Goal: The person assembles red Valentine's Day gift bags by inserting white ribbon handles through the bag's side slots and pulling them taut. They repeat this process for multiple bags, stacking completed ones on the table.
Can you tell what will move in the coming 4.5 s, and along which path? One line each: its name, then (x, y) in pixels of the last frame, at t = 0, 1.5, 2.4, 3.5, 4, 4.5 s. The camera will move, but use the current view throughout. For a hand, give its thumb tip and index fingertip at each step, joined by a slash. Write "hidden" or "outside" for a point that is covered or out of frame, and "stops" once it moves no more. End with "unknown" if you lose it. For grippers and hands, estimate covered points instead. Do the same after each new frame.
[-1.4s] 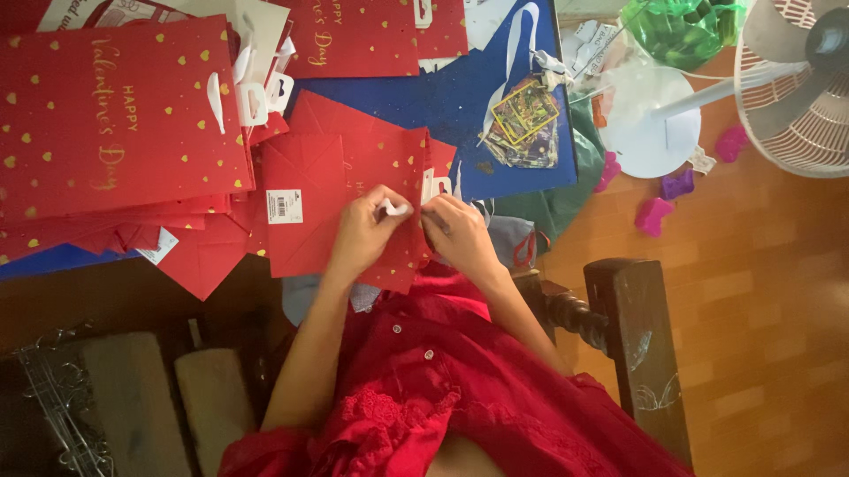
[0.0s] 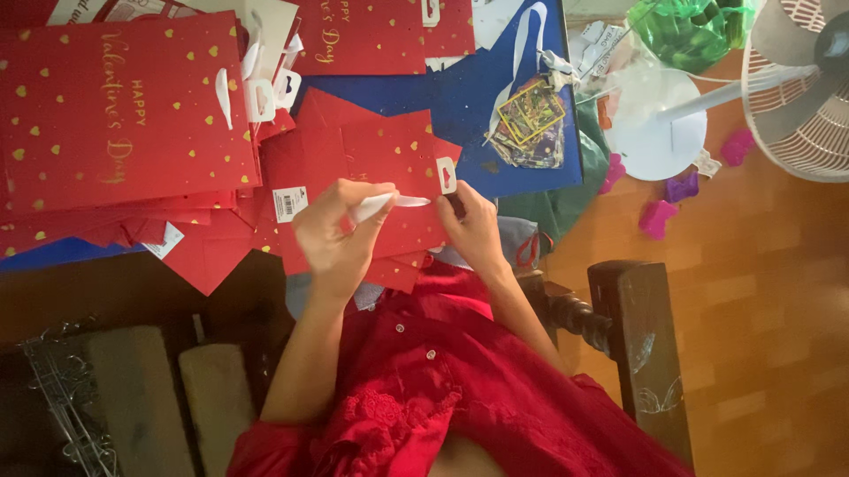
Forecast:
red Valentine's gift bag: (352, 193) (350, 198) (342, 224) stops
white ribbon handle: (391, 201) (428, 219) (406, 250) (403, 239) stops
left hand: (388, 200)/(384, 193) (407, 176)/(405, 171) (407, 192)/(399, 188) (390, 177)/(387, 175) (402, 179)/(397, 177) (408, 188)/(401, 186)
right hand: (441, 197)/(446, 198) (438, 202)/(442, 169) (434, 208)/(421, 187) (431, 192)/(426, 171) (444, 175)/(442, 161) (440, 179)/(441, 160)

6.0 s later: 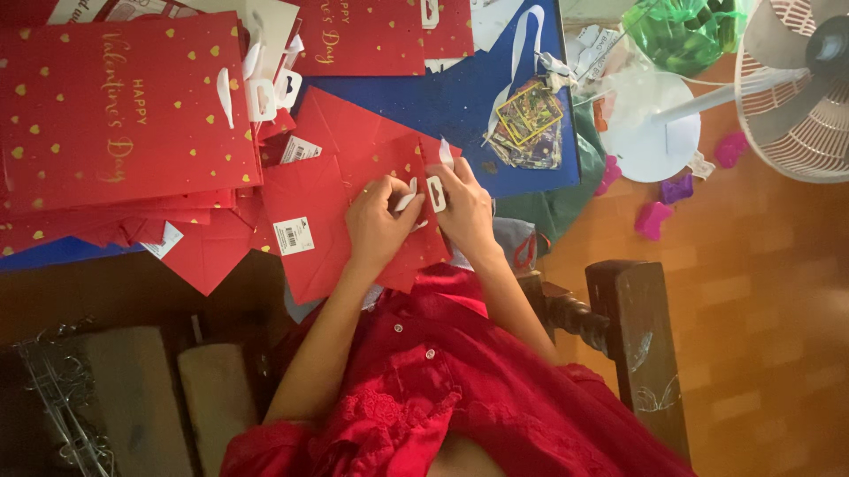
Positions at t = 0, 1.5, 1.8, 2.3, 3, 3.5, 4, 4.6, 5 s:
red Valentine's gift bag: (350, 217) (331, 228) (331, 226) (333, 226) (335, 225) (338, 225) (339, 227) (341, 225) (343, 235)
white ribbon handle: (406, 203) (391, 189) (391, 192) (389, 190) (394, 200) (402, 213) (426, 174) (434, 188) (432, 188)
left hand: (421, 196)/(405, 196) (385, 201)/(387, 189) (383, 203)/(386, 191) (382, 200)/(383, 186) (421, 198)/(397, 180) (413, 182)/(391, 172) (401, 186)/(394, 179) (402, 187)/(395, 173) (407, 209)/(398, 178)
right hand: (430, 188)/(428, 171) (390, 191)/(385, 159) (399, 187)/(397, 170) (405, 184)/(399, 170) (423, 165)/(422, 164) (420, 178)/(416, 174) (418, 174)/(424, 162) (450, 173)/(446, 162) (408, 213)/(401, 197)

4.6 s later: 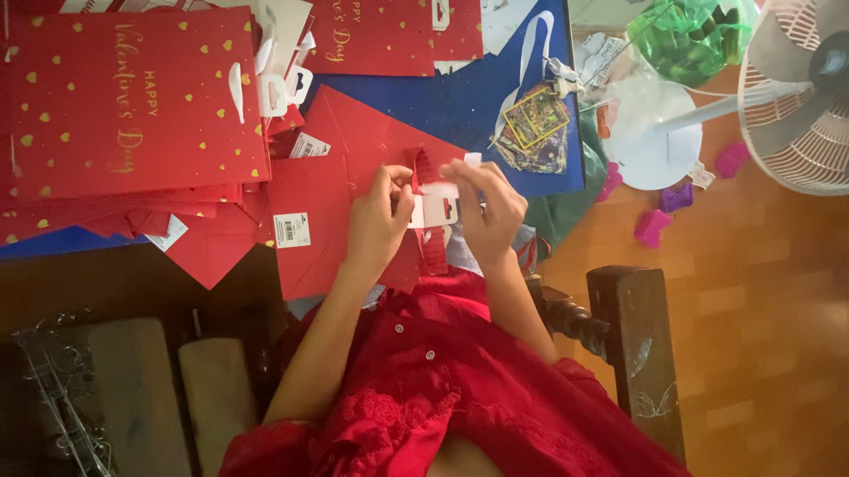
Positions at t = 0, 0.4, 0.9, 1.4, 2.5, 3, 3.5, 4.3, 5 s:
red Valentine's gift bag: (350, 223) (352, 228) (363, 231) (366, 231) (377, 247) (384, 212) (359, 217) (337, 209) (339, 205)
white ribbon handle: (444, 188) (443, 188) (448, 212) (448, 217) hidden hidden hidden hidden hidden
white ribbon handle: (525, 61) (525, 61) (525, 61) (525, 61) (525, 61) hidden hidden (501, 118) (500, 137)
left hand: (411, 187)/(405, 173) (416, 208)/(408, 177) (415, 229)/(419, 185) (408, 232)/(406, 190) (421, 259)/(435, 242) (440, 387)/(450, 406) (457, 231)/(432, 217) (416, 222)/(411, 219) (393, 219)/(385, 204)
right hand: (461, 174)/(458, 163) (418, 212)/(412, 196) (426, 235)/(421, 227) (437, 249)/(428, 222) (442, 276)/(440, 233) (481, 228)/(481, 219) (490, 197)/(487, 191) (485, 183)/(487, 180) (474, 192)/(472, 183)

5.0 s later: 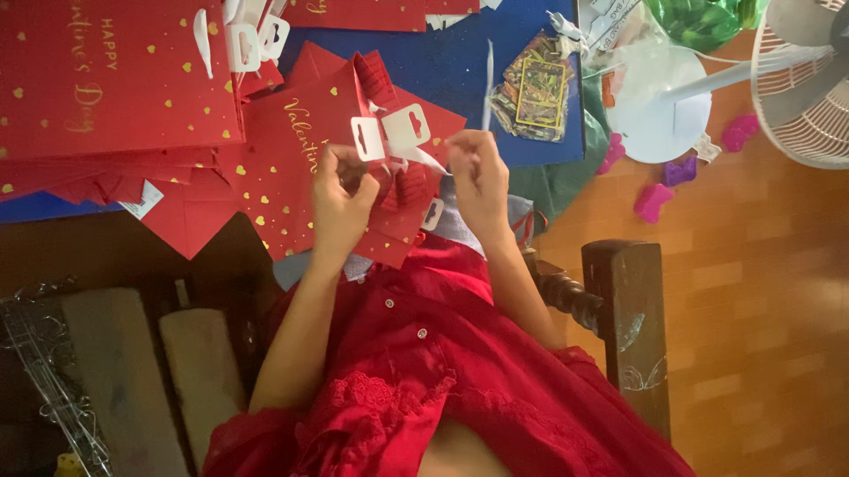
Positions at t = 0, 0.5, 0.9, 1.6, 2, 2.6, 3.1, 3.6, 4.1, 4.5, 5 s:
red Valentine's gift bag: (318, 166) (359, 131) (385, 65) (137, 58) stops
red Valentine's gift bag: (398, 205) (398, 205) (398, 205) (326, 145) (319, 126) (321, 130) (320, 126) (337, 127) (350, 134) (365, 136) (354, 136)
white ribbon handle: (488, 93) (475, 108) (545, 170) (431, 141) (420, 143) (403, 144) (390, 145) (406, 155) (431, 169) (449, 166) (390, 147)
left hand: (371, 176)/(361, 160) (413, 196)/(408, 160) (291, 184)/(293, 177) (402, 227)/(389, 155) (379, 169)/(379, 154) (374, 159)/(373, 148) (367, 147)/(362, 154) (382, 159)/(373, 158) (397, 161)/(392, 164) (410, 158)/(409, 159) (374, 149)/(380, 146)
right hand: (456, 148)/(454, 139) (468, 160)/(465, 148) (525, 107)/(511, 97) (460, 45)/(458, 46) (504, 69)/(498, 84) (419, 115)/(409, 125) (388, 146)/(391, 137) (392, 155)/(397, 147) (409, 162)/(414, 159) (426, 161)/(429, 156) (416, 166)/(418, 158)

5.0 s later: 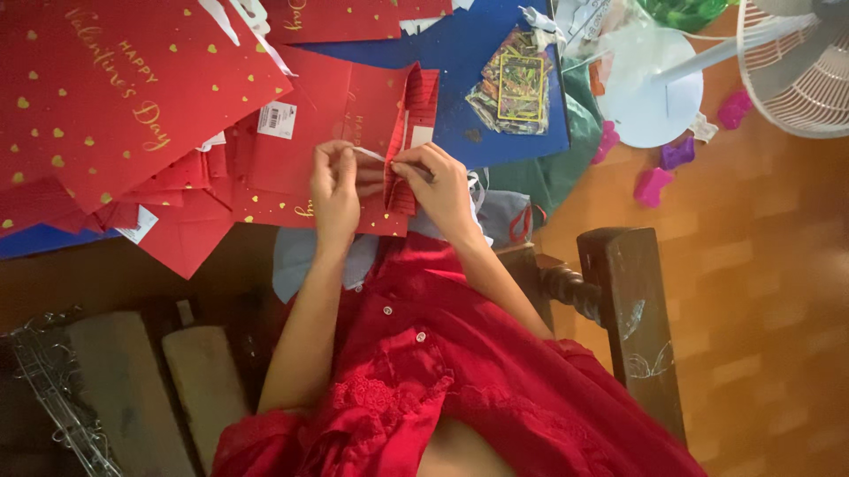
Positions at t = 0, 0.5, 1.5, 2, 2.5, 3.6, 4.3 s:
white ribbon handle: (363, 151) (359, 162) (369, 182) (388, 169) (382, 163) (379, 172) (376, 172)
left hand: (354, 154)/(360, 151) (341, 144)/(357, 142) (355, 148)/(371, 151) (383, 156)/(387, 155) (389, 159)/(383, 158) (395, 173)/(385, 170) (386, 174)/(380, 180)
right hand: (397, 168)/(398, 160) (398, 167)/(399, 161) (406, 150)/(413, 142) (408, 150)/(410, 147) (409, 149)/(409, 143) (408, 165)/(410, 163) (405, 170)/(398, 164)

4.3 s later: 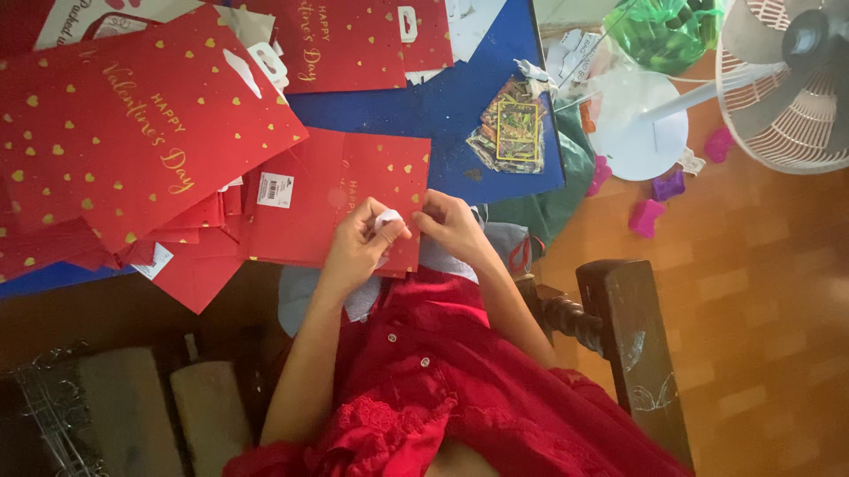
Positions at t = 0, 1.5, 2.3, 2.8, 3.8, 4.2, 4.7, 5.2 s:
white ribbon handle: (389, 221) (337, 258) (395, 252) stops
left hand: (399, 223)/(393, 228) (266, 196)/(272, 195) (399, 191)/(389, 191) (399, 188)/(395, 175) (401, 189)/(402, 184) stops
right hand: (415, 216)/(408, 211) (419, 220)/(417, 193) (419, 224)/(420, 175) (420, 223)/(422, 173) (421, 224)/(423, 180) (421, 223)/(422, 182) stops

